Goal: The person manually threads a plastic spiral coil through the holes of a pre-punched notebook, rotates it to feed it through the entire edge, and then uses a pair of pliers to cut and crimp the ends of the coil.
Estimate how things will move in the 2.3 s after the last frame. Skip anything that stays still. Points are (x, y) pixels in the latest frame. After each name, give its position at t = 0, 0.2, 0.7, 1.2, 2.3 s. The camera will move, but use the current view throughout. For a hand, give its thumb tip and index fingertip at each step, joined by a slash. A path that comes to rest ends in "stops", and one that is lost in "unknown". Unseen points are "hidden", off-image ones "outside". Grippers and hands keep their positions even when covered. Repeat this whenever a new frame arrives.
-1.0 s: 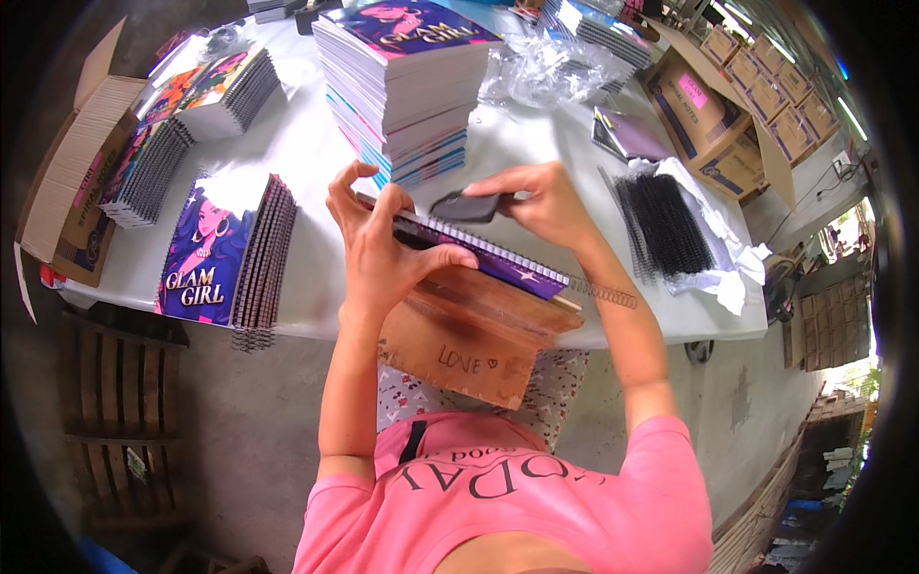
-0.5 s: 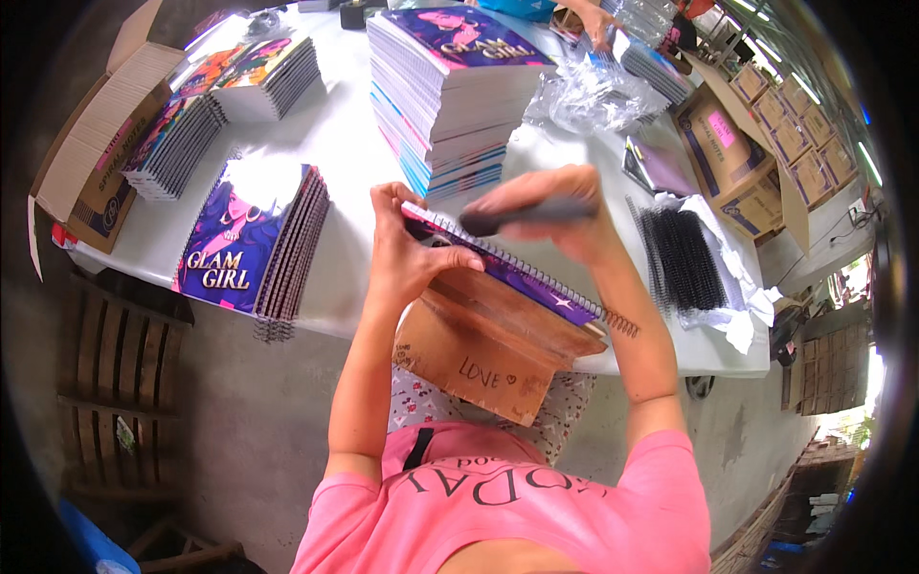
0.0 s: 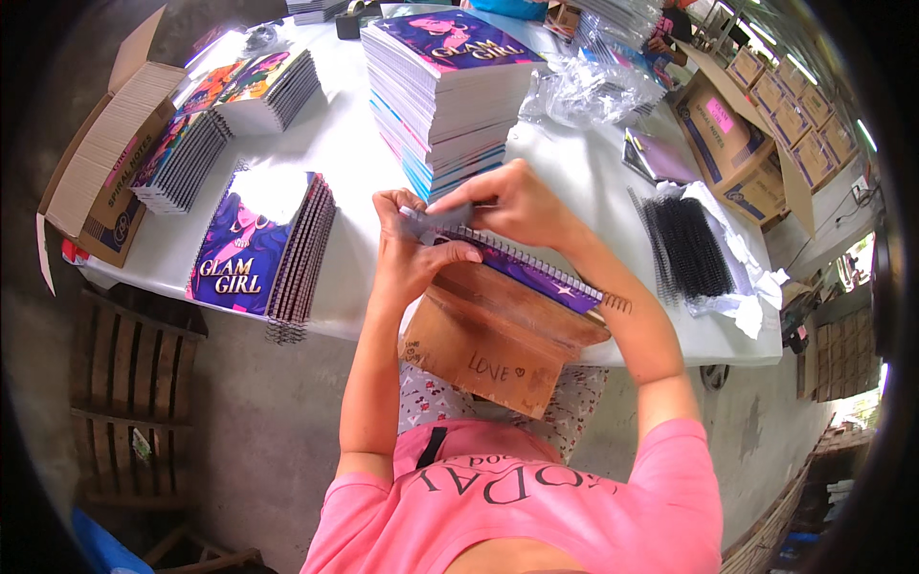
Glam Girl spiral notebook: (505, 264) (502, 265) (443, 165) (485, 253) (485, 245)
black rubber pad: (435, 221) (425, 222) (607, 226) stops
blue-handled pliers: hidden hidden (620, 308) (634, 308) (638, 333)
black plastic spiral coil: (523, 257) (515, 257) (480, 104) (551, 271) (522, 265)
left hand: (483, 249)/(409, 205) (476, 246)/(406, 207) (310, 137)/(304, 134) (514, 335)/(522, 309) (457, 301)/(418, 280)
right hand: (473, 214)/(444, 197) (471, 213)/(434, 193) (617, 268)/(622, 229) (618, 326)/(632, 297) (622, 344)/(631, 314)

